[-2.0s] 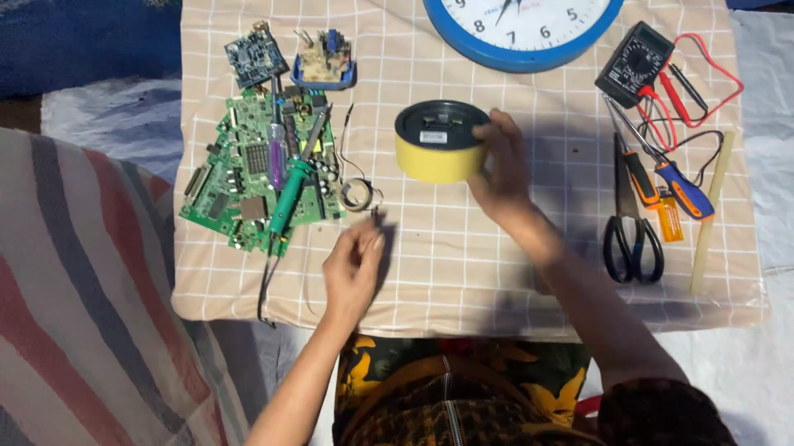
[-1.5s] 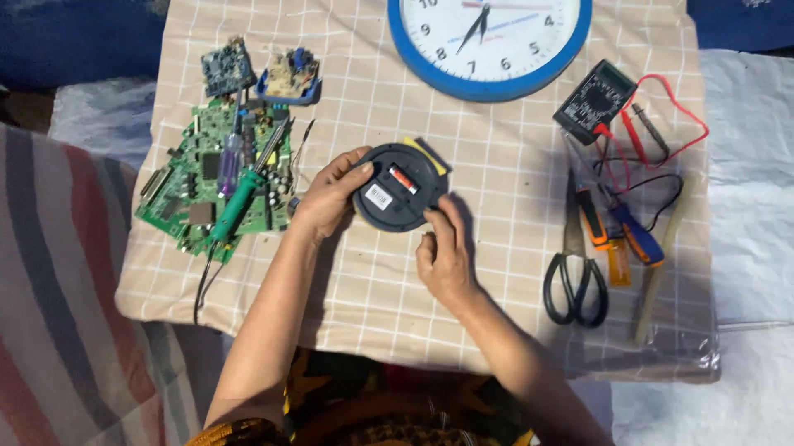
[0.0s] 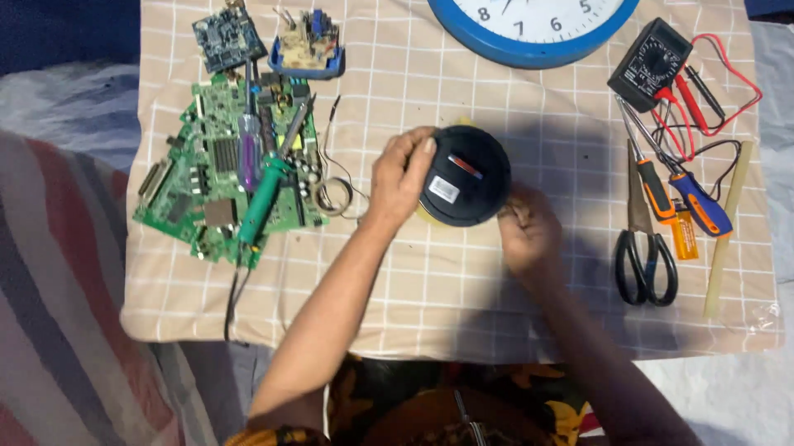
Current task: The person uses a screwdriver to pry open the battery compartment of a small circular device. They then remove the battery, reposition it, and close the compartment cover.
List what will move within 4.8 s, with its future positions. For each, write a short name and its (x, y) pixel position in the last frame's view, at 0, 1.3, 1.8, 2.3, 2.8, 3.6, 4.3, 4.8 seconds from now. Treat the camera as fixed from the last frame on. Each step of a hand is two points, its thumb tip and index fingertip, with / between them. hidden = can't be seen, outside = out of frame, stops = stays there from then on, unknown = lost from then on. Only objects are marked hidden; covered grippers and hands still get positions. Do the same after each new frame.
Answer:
small round yellow clock with black back: (463, 176) (402, 188) (402, 188) (402, 188) (402, 188) (403, 188) (403, 194) (410, 184)
orange and black screwdriver: (649, 177) (649, 177) (649, 177) (649, 177) (570, 144) (506, 121) (490, 127) (492, 123)
left hand: (431, 147)/(433, 133) (330, 156)/(343, 151) (327, 154)/(341, 149) (331, 154)/(342, 148) (338, 156)/(349, 151) (359, 171)/(367, 157) (406, 262)/(376, 150) (420, 243)/(379, 151)
right hand: (497, 211)/(499, 195) (622, 169)/(620, 140) (633, 163)/(636, 141) (591, 172)/(595, 148) (590, 173)/(603, 166) (478, 138)/(490, 136) (449, 148)/(454, 139) (448, 147)/(453, 138)

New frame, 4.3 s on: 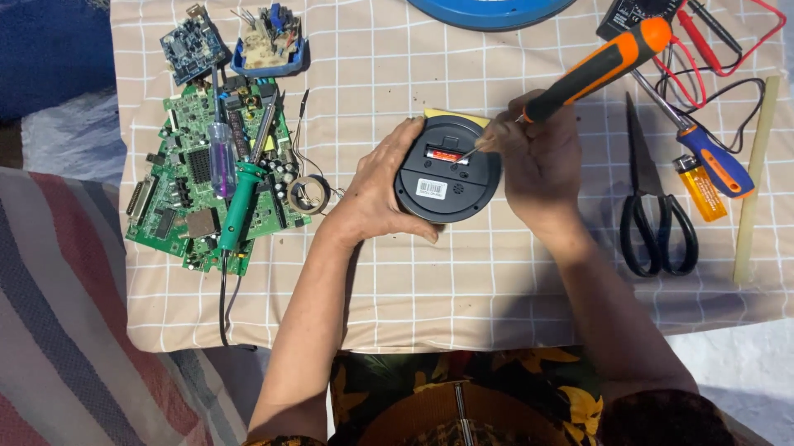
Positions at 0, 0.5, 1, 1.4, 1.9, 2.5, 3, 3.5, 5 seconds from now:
small round yellow clock with black back: (447, 168) (455, 158) (456, 155) (447, 167) (447, 167) (447, 167) (447, 167) (447, 167) (447, 156)
orange and black screwdriver: (561, 94) (556, 91) (512, 108) (490, 98) (493, 88) (477, 79) (477, 96) (491, 92) (508, 92)
left hand: (441, 241)/(422, 118) (458, 223)/(425, 119) (448, 199)/(416, 115) (496, 129)/(520, 35) (518, 109)/(511, 63) (502, 108)/(501, 41) (472, 123)/(510, 55) (489, 114)/(525, 48) (420, 138)/(408, 98)
right hand: (505, 120)/(512, 110) (504, 119)/(511, 109) (480, 121)/(468, 126) (470, 135)/(466, 118) (469, 137)/(469, 120) (460, 127)/(464, 114) (466, 138)/(465, 137) (470, 138)/(469, 127) (483, 129)/(480, 80)

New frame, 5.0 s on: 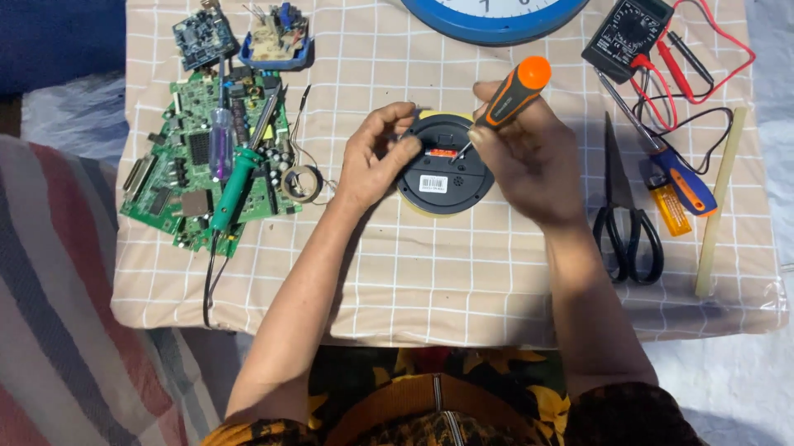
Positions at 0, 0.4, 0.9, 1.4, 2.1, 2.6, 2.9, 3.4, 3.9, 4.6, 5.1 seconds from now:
orange and black screwdriver: (502, 108) (492, 94) (462, 79) (487, 91) (486, 88) (486, 99) (489, 101) (484, 95) (472, 106) (493, 100) (479, 107)
left hand: (419, 145)/(410, 108) (401, 134)/(401, 116) (421, 152)/(418, 114) (401, 162)/(413, 133) (391, 138)/(393, 124) (389, 133)/(393, 121) (388, 132)/(392, 121) (405, 147)/(404, 132) stops
right hand: (478, 139)/(478, 95) (474, 135)/(539, 30) (460, 119)/(511, 20) (470, 116)/(519, 46) (474, 96)/(505, 46) (483, 91)/(511, 59) (489, 103)/(526, 67) (492, 100)/(514, 51) (474, 116)/(491, 74) (495, 112)/(527, 55) (482, 111)/(503, 69)

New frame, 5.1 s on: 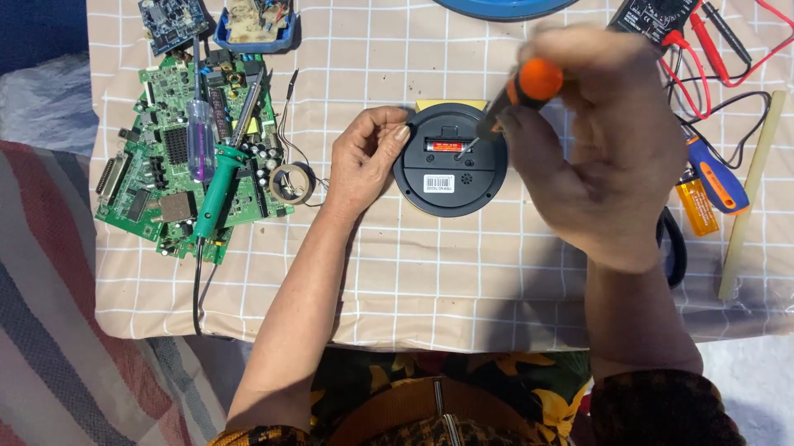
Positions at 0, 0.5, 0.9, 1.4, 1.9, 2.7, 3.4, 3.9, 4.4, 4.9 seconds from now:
orange and black screwdriver: (504, 105) (506, 111) (510, 110) (496, 108) (504, 115) (516, 105) (518, 95) (495, 115) (500, 111) (496, 104)
right hand: (507, 108)/(541, 59) (513, 106)/(546, 83) (511, 93)/(527, 84) (506, 117)/(523, 81) (489, 131)/(542, 74) (508, 112)/(542, 56) (495, 110)/(556, 41) (470, 137)/(518, 87) (468, 116)/(520, 80) (493, 124)/(519, 73)

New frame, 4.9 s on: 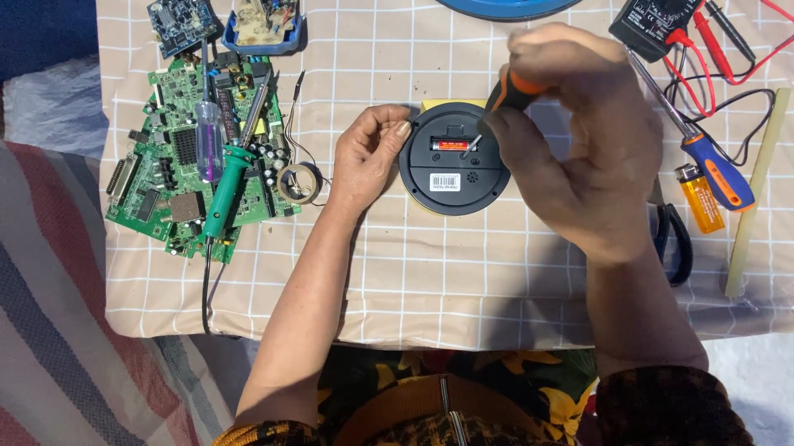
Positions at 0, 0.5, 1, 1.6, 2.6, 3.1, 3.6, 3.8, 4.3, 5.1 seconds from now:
orange and black screwdriver: (501, 100) (516, 121) (497, 111) (509, 124) (521, 116) (513, 111) (524, 120) (501, 130) (515, 118) (525, 117)
right hand: (498, 121)/(524, 69) (496, 128)/(571, 78) (504, 118)/(506, 59) (520, 141)/(500, 88) (519, 129)/(532, 71) (469, 130)/(516, 52) (478, 138)/(535, 78) (459, 147)/(486, 75) (489, 132)/(513, 74) (489, 135)/(535, 80)

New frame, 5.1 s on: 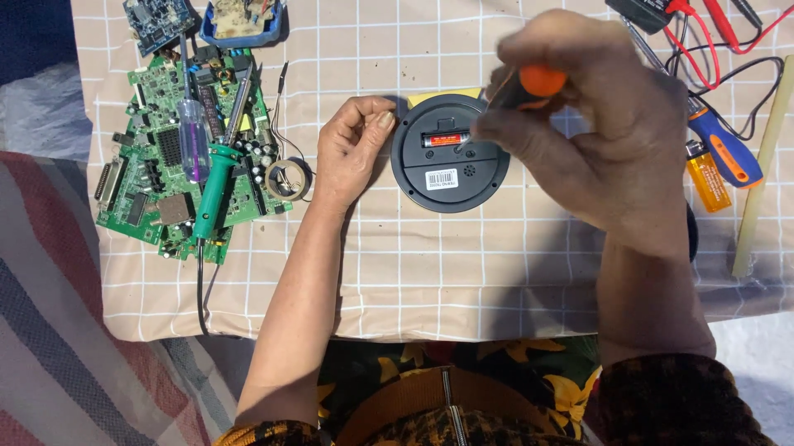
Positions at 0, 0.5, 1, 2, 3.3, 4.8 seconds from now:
orange and black screwdriver: (510, 97) (483, 115) (503, 107) (487, 86) (491, 89) (478, 99)
right hand: (474, 118)/(518, 55) (473, 131)/(461, 75) (443, 138)/(507, 74) (485, 109)/outside (494, 98)/(534, 50) (477, 112)/(503, 68)

